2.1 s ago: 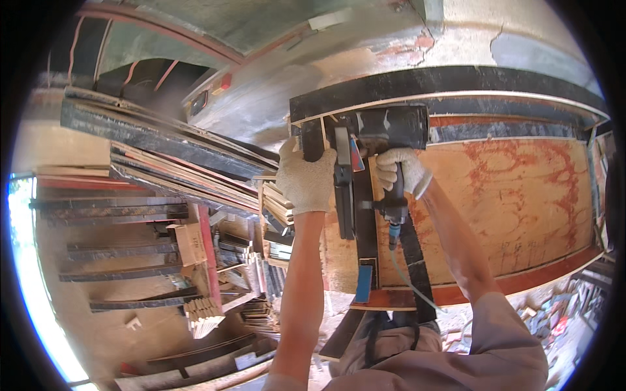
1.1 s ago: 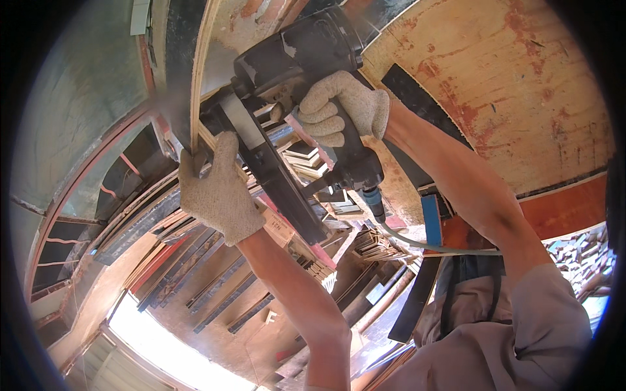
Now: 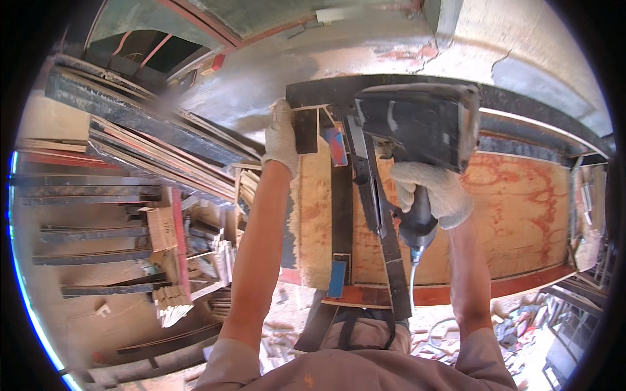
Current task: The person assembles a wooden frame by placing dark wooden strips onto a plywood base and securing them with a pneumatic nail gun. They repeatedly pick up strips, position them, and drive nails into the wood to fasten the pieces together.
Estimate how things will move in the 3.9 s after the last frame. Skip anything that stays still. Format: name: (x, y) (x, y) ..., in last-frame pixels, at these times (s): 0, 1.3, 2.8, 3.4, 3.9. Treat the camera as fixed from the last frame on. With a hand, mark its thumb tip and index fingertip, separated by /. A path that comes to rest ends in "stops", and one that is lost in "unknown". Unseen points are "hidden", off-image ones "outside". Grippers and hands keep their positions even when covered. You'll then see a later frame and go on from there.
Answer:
black pneumatic nail gun: (413, 147) (340, 73) (420, 342) (420, 338) (438, 278)
long dark wooden strip: (395, 268) (395, 268) (324, 239) (326, 237) (331, 233)
left hand: (279, 101)/(284, 111) (331, 187)/(336, 192) (311, 253)/(304, 225) (309, 254)/(301, 228) (313, 257)/(306, 232)
right hand: (398, 170)/(411, 185) (346, 114)/(352, 117) (405, 347)/(408, 346) (403, 346)/(406, 345) (415, 296)/(417, 292)

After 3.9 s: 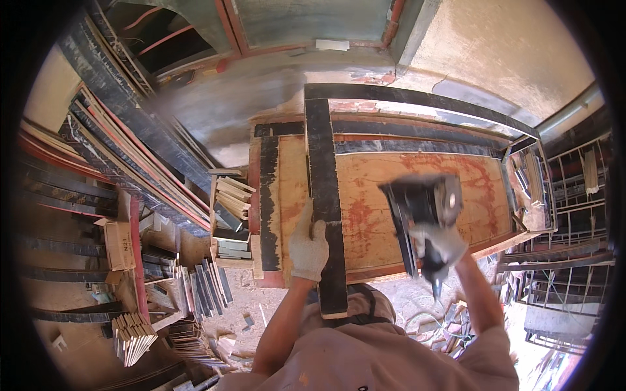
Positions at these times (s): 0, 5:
black pneumatic nail gun: (424, 213) (426, 263)
left hand: (318, 224)/(309, 203) (331, 164)/(332, 164)
right hand: (412, 233)/(411, 231) (405, 281)/(404, 280)

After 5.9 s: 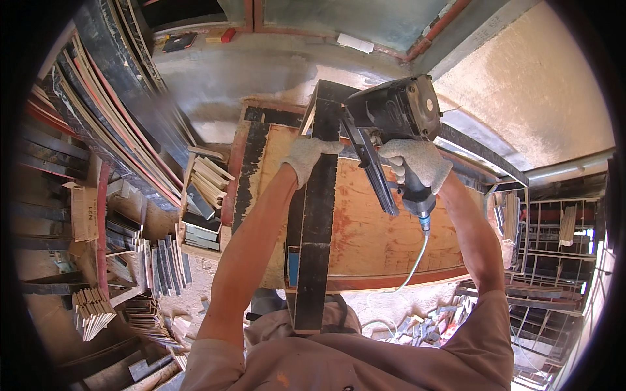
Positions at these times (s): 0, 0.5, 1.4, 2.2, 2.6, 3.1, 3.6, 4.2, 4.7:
black pneumatic nail gun: (393, 125) (395, 122) (431, 214) hidden hidden (442, 344) (487, 268) (485, 238) (533, 297)
long dark wooden strip: (318, 217) (320, 219) (287, 206) hidden hidden hidden (535, 270) stops
left hand: (342, 144)/(336, 146) (340, 146)/(333, 145) (322, 134)/(323, 133) outside/(503, 387) (519, 366)/(526, 356) (548, 299)/(550, 290) (553, 274)/(552, 263) (552, 295)/(552, 288) (514, 324)/(512, 319)
right hand: (383, 149)/(382, 152) (385, 150)/(386, 154) (411, 242)/(410, 232) (347, 382)/(345, 381) (374, 377)/(372, 376) (435, 342)/(436, 341) (485, 276)/(483, 278) (485, 249)/(486, 247) (481, 281)/(482, 280)

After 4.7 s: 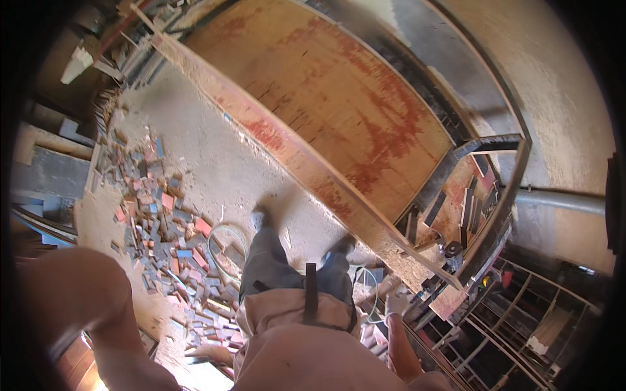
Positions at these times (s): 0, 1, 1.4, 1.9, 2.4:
short dark wooden slat: hidden (354, 171) (319, 179) (208, 122) (223, 29)
left hand: (224, 239)/(226, 189) (262, 225)/(272, 229) (267, 229)/(276, 230) (202, 220)/(211, 219) (132, 180)/(135, 182)
right hand: (388, 292)/(392, 294) (329, 171)/(340, 179) (312, 203)/(317, 205) (202, 178)/(215, 169) (273, 78)/(274, 73)

